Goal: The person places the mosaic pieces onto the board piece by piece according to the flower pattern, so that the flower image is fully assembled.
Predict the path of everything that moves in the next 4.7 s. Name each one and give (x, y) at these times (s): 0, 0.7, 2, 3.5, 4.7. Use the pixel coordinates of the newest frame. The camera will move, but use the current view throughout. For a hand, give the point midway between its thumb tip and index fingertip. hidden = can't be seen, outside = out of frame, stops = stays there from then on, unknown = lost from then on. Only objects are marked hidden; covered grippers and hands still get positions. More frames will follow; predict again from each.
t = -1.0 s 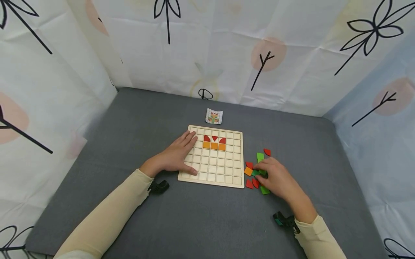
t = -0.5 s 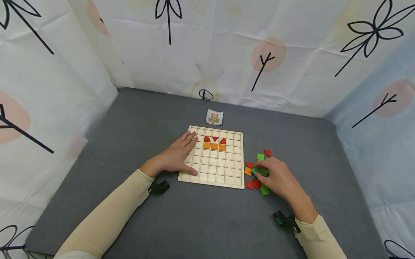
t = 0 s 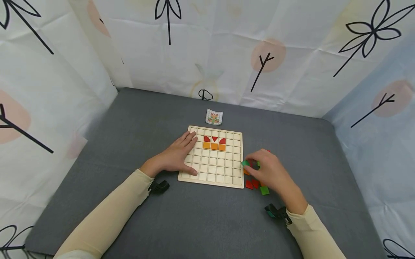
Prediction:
dark green quarter-circle tile: (245, 163) (231, 157) (211, 148) (206, 151) (206, 152)
right hand: (245, 166) (231, 160) (210, 151) (206, 153) (232, 144)

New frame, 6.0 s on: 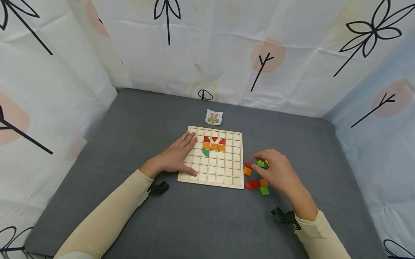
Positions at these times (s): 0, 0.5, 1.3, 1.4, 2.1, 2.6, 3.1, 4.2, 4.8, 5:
orange square tile: (248, 171) (248, 171) (248, 171) (248, 171) (248, 170) (247, 166) (239, 158) (221, 151) (214, 151) (214, 152)
right hand: (253, 165) (249, 171) (246, 174) (246, 174) (247, 174) (246, 169) (238, 161) (218, 153) (212, 153) (211, 154)

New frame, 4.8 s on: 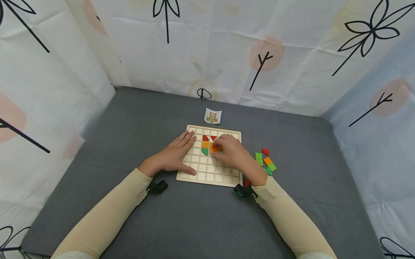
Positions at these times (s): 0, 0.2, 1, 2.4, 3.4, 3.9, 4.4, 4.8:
right hand: (211, 152) (210, 153) (210, 154) (253, 150) (268, 174) (268, 177) (269, 180) (269, 175)

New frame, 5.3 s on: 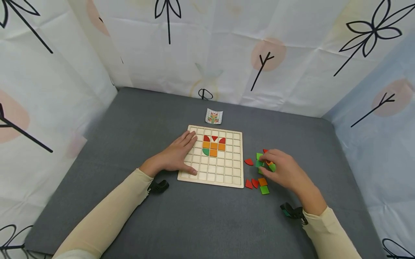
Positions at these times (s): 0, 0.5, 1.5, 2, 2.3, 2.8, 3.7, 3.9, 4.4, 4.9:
dark green quarter-circle tile: (259, 164) (252, 161) (238, 156) (232, 155) (229, 154) (224, 154) stops
right hand: (260, 168) (252, 164) (238, 159) (232, 157) (230, 157) (224, 157) (221, 156) (226, 154) (264, 152) (279, 165)

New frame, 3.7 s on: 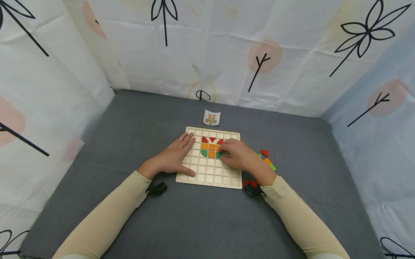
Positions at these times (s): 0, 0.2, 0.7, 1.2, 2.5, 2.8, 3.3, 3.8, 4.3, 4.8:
light green square tile: (271, 168) (271, 168) (271, 168) (271, 168) (273, 168) (275, 164) (268, 159) (259, 155) (249, 153) (238, 153)
right hand: (219, 157) (224, 155) (262, 153) (277, 165) (273, 169) (274, 167) (268, 161) (258, 158) (248, 155) (237, 155)

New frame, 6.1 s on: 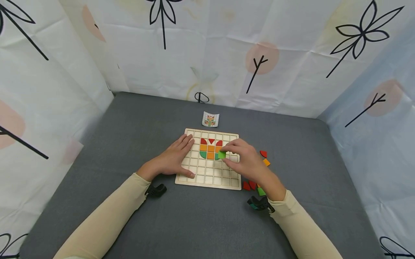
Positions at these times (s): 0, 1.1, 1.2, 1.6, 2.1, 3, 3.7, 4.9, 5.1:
light green square tile: (222, 155) (213, 159) (213, 160) (211, 163) stops
right hand: (221, 158) (212, 162) (211, 162) (210, 165) (209, 165) (209, 164) (225, 154) (251, 147) (252, 147)

